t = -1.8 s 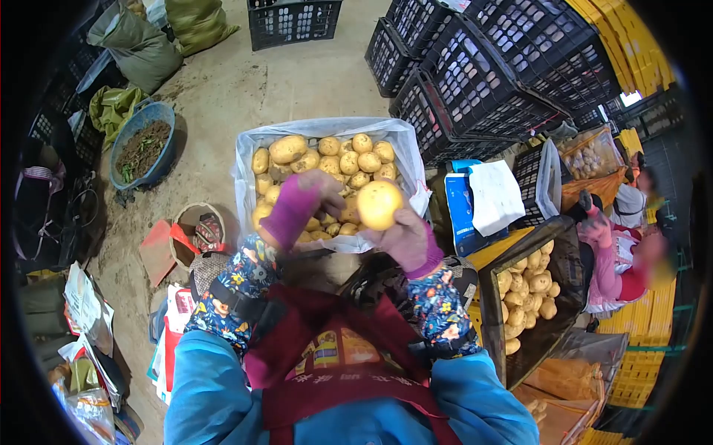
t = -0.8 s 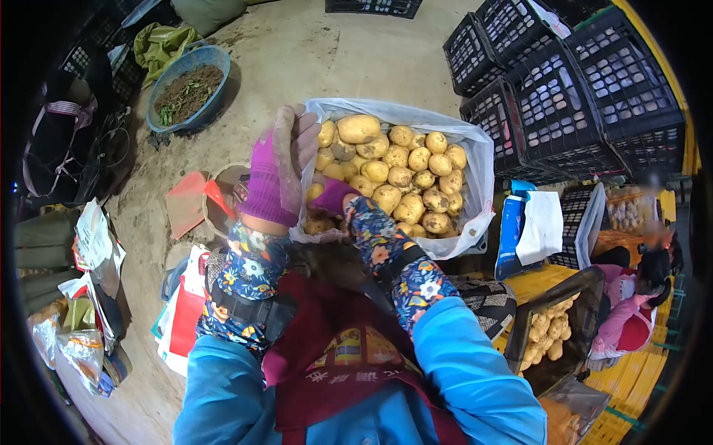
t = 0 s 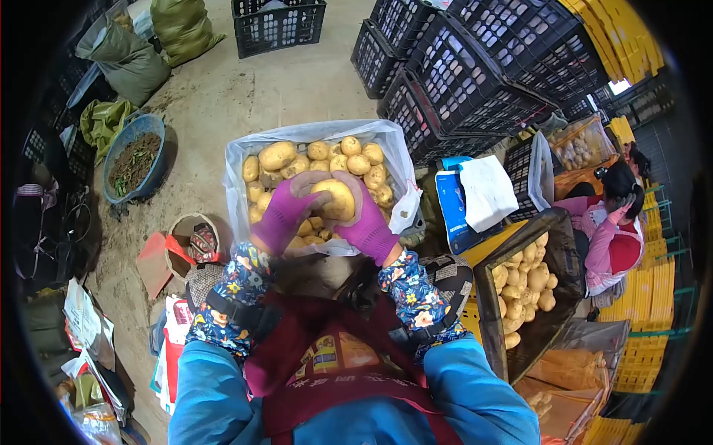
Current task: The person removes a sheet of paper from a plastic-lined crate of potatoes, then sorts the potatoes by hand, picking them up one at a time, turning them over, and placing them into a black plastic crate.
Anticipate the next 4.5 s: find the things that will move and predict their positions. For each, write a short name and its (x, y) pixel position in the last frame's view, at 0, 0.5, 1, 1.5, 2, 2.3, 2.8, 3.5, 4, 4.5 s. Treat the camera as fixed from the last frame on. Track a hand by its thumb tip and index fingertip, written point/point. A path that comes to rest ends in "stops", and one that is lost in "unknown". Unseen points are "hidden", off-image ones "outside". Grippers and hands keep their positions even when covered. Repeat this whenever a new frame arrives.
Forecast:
large round potato: (333, 200) (331, 198) (333, 210) (387, 205) (552, 304) (575, 358) (460, 404) hidden hidden hidden
large oblong potato: (278, 156) (278, 156) (278, 156) (278, 156) (278, 156) (278, 156) (278, 156) (278, 156) (274, 158) (289, 181)
left hand: (327, 196)/(333, 181) (303, 182)/(316, 178) (317, 207)/(318, 194) (300, 169)/(306, 162) (316, 179)/(316, 174) (302, 172)/(302, 173) (282, 188)/(277, 188) (248, 168)/(257, 164) (208, 148)/(222, 144) (281, 168)/(280, 160)
right hand: (326, 221)/(336, 175) (329, 222)/(333, 171) (332, 235)/(325, 187) (385, 233)/(394, 173) (540, 317)/(567, 285) (569, 365)/(584, 357) (458, 399)/(466, 402) (562, 308)/(573, 292) (278, 171)/(278, 141) (296, 176)/(300, 173)

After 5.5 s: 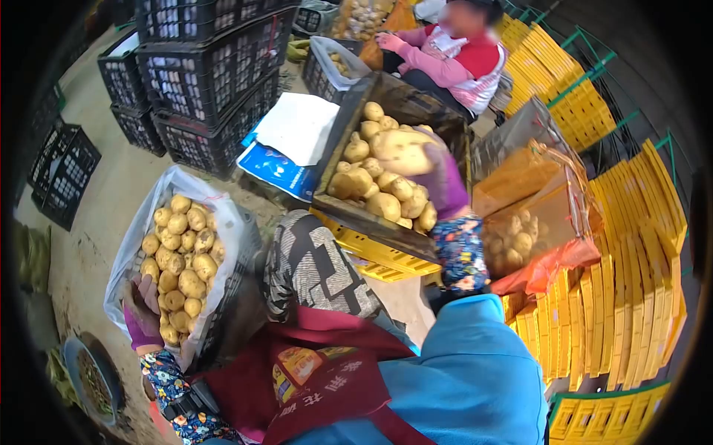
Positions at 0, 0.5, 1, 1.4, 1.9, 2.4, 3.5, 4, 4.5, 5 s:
large oval potato: hidden hidden (144, 276) (142, 276) (142, 274) (136, 272) (396, 173) hidden hidden hidden
smooth yellow potato: hidden hidden hidden hidden hidden hidden hidden (126, 304) (118, 292) (87, 344)
left hand: (126, 283)/(139, 274) (114, 312)/(120, 302) (89, 331)/(94, 318) (92, 323)/(100, 311) (115, 287)/(127, 274) (131, 291)/(111, 283) (95, 316)/(100, 304) (84, 349)/(84, 336) (88, 342)/(87, 328) (88, 339)/(84, 339)
right hand: (422, 150)/(412, 133) (336, 191)/(334, 161) (153, 288)/(139, 273) (135, 266)/(139, 264) (147, 249)/(146, 246) (127, 280)/(125, 253) (397, 150)/(402, 142) (129, 316)/(121, 300) (112, 275)/(116, 298) (154, 326)/(145, 317)

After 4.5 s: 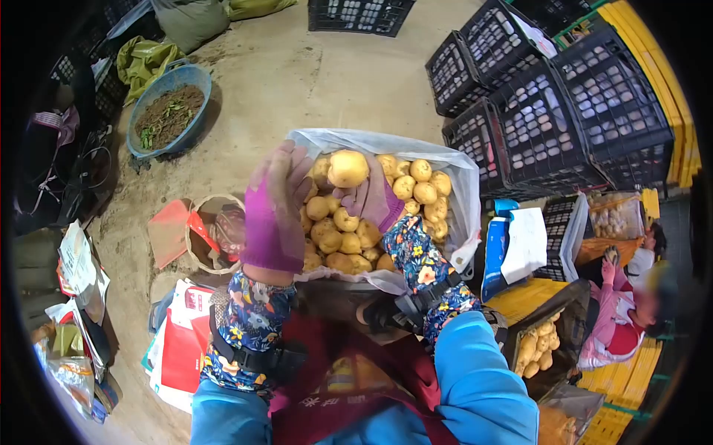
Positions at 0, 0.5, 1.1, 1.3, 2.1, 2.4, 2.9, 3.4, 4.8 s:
smooth yellow potato: (348, 168) (271, 157) (347, 173) hidden hidden hidden hidden hidden hidden
small round potato: hidden (326, 173) (395, 205) (424, 244) hidden hidden hidden hidden hidden
brownish oval potato: hidden hidden hidden hidden hidden (420, 189) (371, 209) (368, 196) (425, 277)
pale yellow potato: (440, 182) (440, 182) (440, 182) (440, 182) (440, 182) (440, 182) (440, 182) (426, 169) (448, 248)
left hand: (280, 162)/(290, 144) (284, 161)/(271, 144) (355, 165)/(343, 148) (401, 201)/(401, 173) (348, 177)/(360, 172) (360, 164)/(368, 158) (400, 206)/(390, 196) (375, 168)/(379, 184) (442, 250)/(440, 232)
right hand: (365, 153)/(336, 164) (312, 216)/(313, 196) (376, 206)/(378, 190) (410, 232)/(414, 201) (509, 267)/(519, 242) (415, 198)/(421, 182) (411, 194)/(413, 182) (435, 165)/(435, 161) (472, 256)/(441, 253)

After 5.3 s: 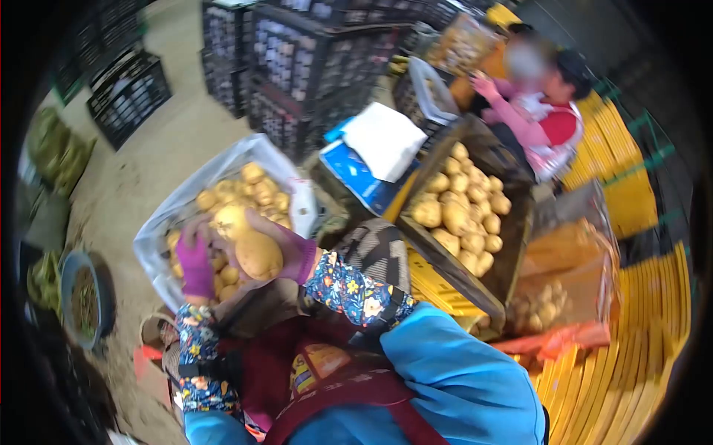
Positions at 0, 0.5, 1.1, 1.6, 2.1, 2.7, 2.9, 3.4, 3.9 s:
brownish oval potato: (258, 255) (452, 213) hidden hidden hidden hidden hidden hidden hidden
tan oval potato: hidden (243, 194) (243, 195) (152, 239) (187, 262) (150, 278) (183, 269) (148, 343) (146, 352)
dirt-speckled yellow potato: hidden hidden hidden (242, 210) (201, 223) (193, 218) (206, 217) (182, 246) (180, 247)
left hand: (209, 229)/(205, 216) (159, 242)/(161, 230) (158, 232)/(163, 223) (163, 232)/(170, 224) (207, 231)/(201, 216) (179, 238)/(186, 211) (191, 244)/(199, 229) (155, 261)/(179, 243) (146, 265)/(171, 243)
right hand: (254, 209)/(227, 235) (482, 177)/(496, 163) (251, 191)/(251, 184) (247, 220)/(240, 214) (198, 210)/(198, 204) (212, 195)/(210, 190) (214, 194)/(213, 193) (182, 225)/(179, 215) (181, 223)/(176, 216)

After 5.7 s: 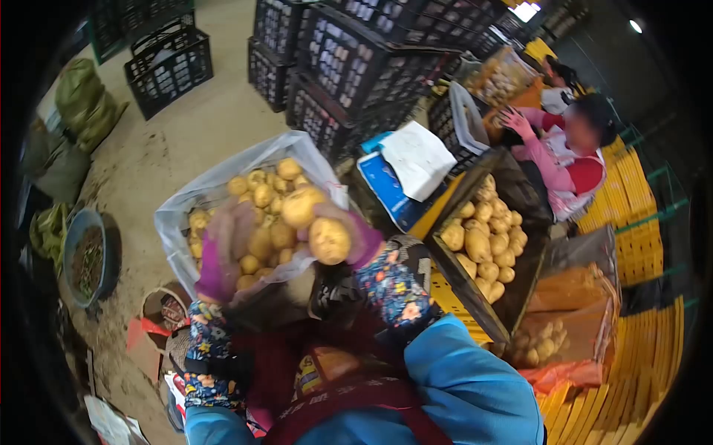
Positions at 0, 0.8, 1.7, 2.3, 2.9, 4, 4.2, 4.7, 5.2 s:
oval yellow potato: hidden (282, 178) (191, 217) (199, 209) (303, 235) hidden hidden hidden hidden
oval yellow potato: hidden hidden (255, 178) (235, 192) (275, 195) hidden hidden hidden hidden
tan potato: hidden hidden hidden hidden hidden (275, 187) (257, 195) (182, 230) hidden
dirt-patched yellow potato: hidden hidden hidden hidden hidden hidden hidden (250, 216) (227, 202)
left hand: (225, 214)/(238, 200) (175, 207)/(188, 199) (192, 212)/(195, 208) (185, 208)/(204, 195) (260, 228)/(239, 186) (176, 209)/(179, 200) (221, 215)/(208, 200) (173, 217)/(179, 208) (229, 217)/(205, 193)
right hand: (321, 212)/(307, 200) (285, 176)/(276, 166) (248, 188)/(249, 174) (242, 203)/(231, 176) (312, 191)/(283, 197) (268, 193)/(274, 197) (239, 193)/(238, 211) (248, 220)/(249, 209) (225, 192)/(232, 202)

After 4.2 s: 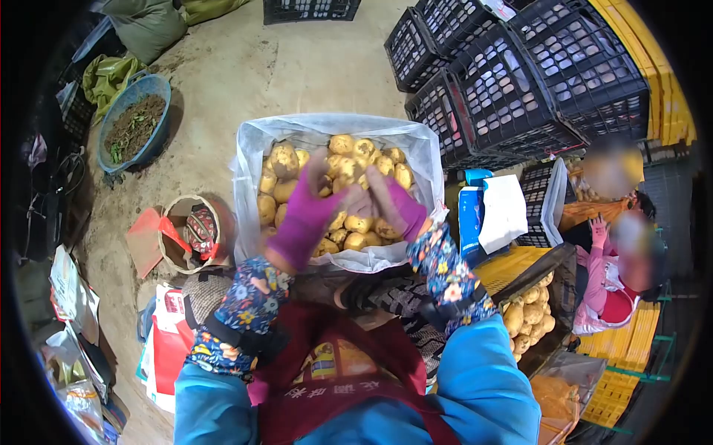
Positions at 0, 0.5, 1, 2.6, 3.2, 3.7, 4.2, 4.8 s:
tan potato: (364, 170) (289, 177) hidden (314, 208) (526, 303) hidden hidden hidden
dirt-patched yellow potato: hidden (342, 183) (349, 170) (313, 158) (284, 194) (263, 181) (299, 229) (256, 173)
yellow potato: hidden hidden hidden (354, 195) (538, 270) hidden hidden hidden
smooth yellow potato: hidden hidden hidden hidden hidden (285, 223) (309, 177) (248, 129)
small yellow potato: hidden hidden hidden hidden hidden (301, 195) (310, 186) (315, 181)
left hand: (339, 182)/(327, 154) (287, 157)/(296, 148) (346, 190)/(330, 146) (317, 166)/(327, 146) (274, 158)/(298, 156) (236, 147)/(264, 147) (311, 185)/(302, 155) (233, 135)/(257, 132)
right hand: (369, 169)/(349, 182) (338, 187)/(343, 176) (353, 158)/(347, 169) (344, 197)/(350, 165) (530, 284)/(539, 258) (292, 239)/(284, 215) (328, 153)/(317, 191) (310, 184)/(315, 176)

